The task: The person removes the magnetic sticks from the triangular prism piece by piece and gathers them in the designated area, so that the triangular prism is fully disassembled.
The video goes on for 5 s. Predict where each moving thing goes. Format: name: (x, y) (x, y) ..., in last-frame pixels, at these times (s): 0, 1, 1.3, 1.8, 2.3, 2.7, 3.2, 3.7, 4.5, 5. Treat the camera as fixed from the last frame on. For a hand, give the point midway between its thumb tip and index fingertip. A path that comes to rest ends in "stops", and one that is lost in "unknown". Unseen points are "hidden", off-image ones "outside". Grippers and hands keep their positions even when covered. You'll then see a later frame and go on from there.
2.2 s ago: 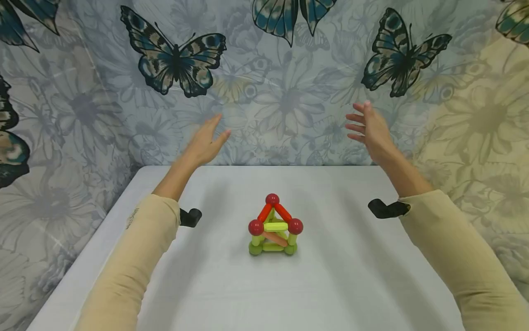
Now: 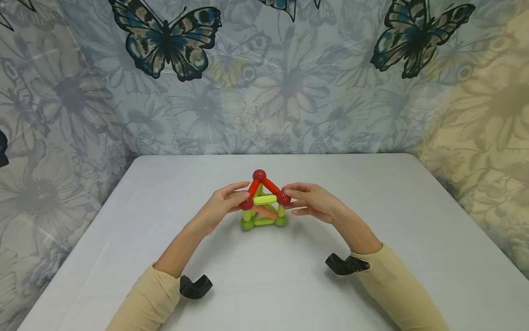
red magnetic ball: (283, 198) (283, 195) (283, 195) (282, 195) (282, 194) (291, 183) (300, 175) (310, 175) (313, 172) (313, 171)
right hand: (291, 192) (285, 197) (285, 198) (285, 196) (285, 193) (294, 181) (310, 170) (319, 173) (322, 169) (323, 166)

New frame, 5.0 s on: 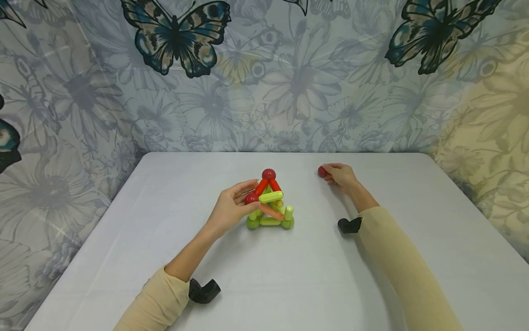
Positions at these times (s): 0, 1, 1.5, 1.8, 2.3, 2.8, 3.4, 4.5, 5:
short lime-green magnetic stick: (288, 212) (288, 212) (288, 212) (288, 212) (288, 212) (288, 212) (288, 211) (300, 200) (319, 190)
right hand: (333, 166) (350, 160) (343, 163) (332, 168) (312, 182) (298, 196) (293, 212) (304, 200) (326, 187)

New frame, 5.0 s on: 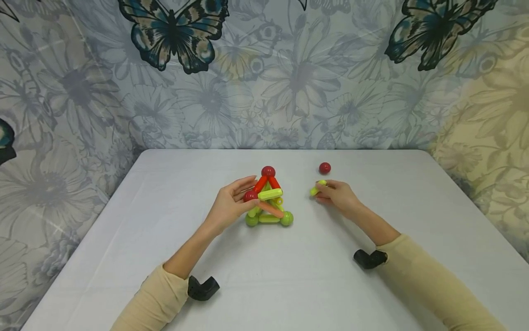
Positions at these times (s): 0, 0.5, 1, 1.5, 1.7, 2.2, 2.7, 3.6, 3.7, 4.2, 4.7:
short lime-green magnetic stick: (318, 188) (336, 179) stops
short red magnetic stick: (274, 183) (274, 183) (274, 183) (274, 183) (274, 183) (274, 183) (274, 183) (274, 183) (274, 183) (278, 186) (291, 189)
right hand: (325, 184) (349, 175) (352, 176) (354, 178) (356, 178) (356, 168) (322, 170) (285, 178) (283, 180) (282, 182) (298, 182)

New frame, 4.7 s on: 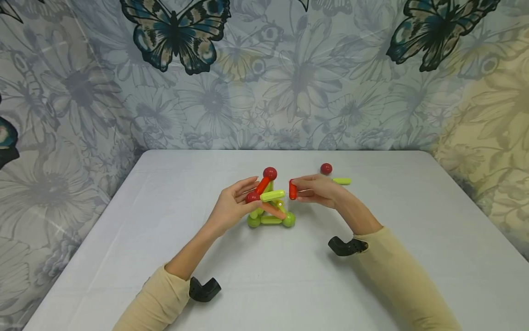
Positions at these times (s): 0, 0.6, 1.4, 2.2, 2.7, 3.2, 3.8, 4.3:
short red magnetic stick: (293, 189) (325, 190) (341, 188) (342, 184) stops
right hand: (300, 183) (337, 184) (354, 186) (356, 184) (356, 184) (361, 175) (319, 180) (295, 190)

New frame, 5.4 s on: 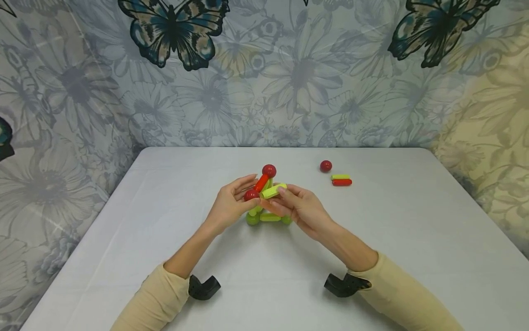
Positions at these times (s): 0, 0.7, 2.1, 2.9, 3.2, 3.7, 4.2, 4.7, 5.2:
short lime-green magnetic stick: (274, 190) (298, 185) (341, 188) stops
right hand: (285, 188) (310, 180) (356, 186) (360, 188) (360, 188) (340, 175) (302, 187) (281, 196) (286, 192)

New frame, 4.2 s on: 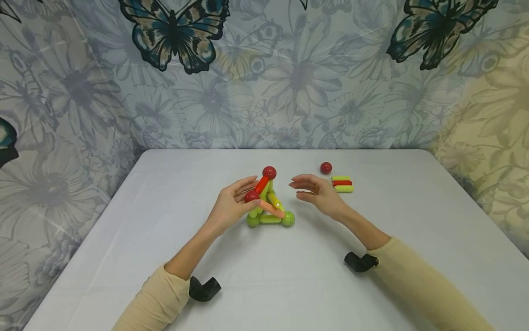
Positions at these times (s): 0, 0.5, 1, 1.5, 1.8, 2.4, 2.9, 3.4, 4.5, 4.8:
long yellow magnetic stick: (274, 200) (275, 201) (281, 196) (287, 186) (288, 184) (293, 184) (298, 185) (309, 187) (340, 194) (344, 194)
right hand: (302, 188) (281, 198) (286, 194) (301, 181) (297, 180) (300, 180) (306, 181) (322, 179) (355, 186) (366, 189)

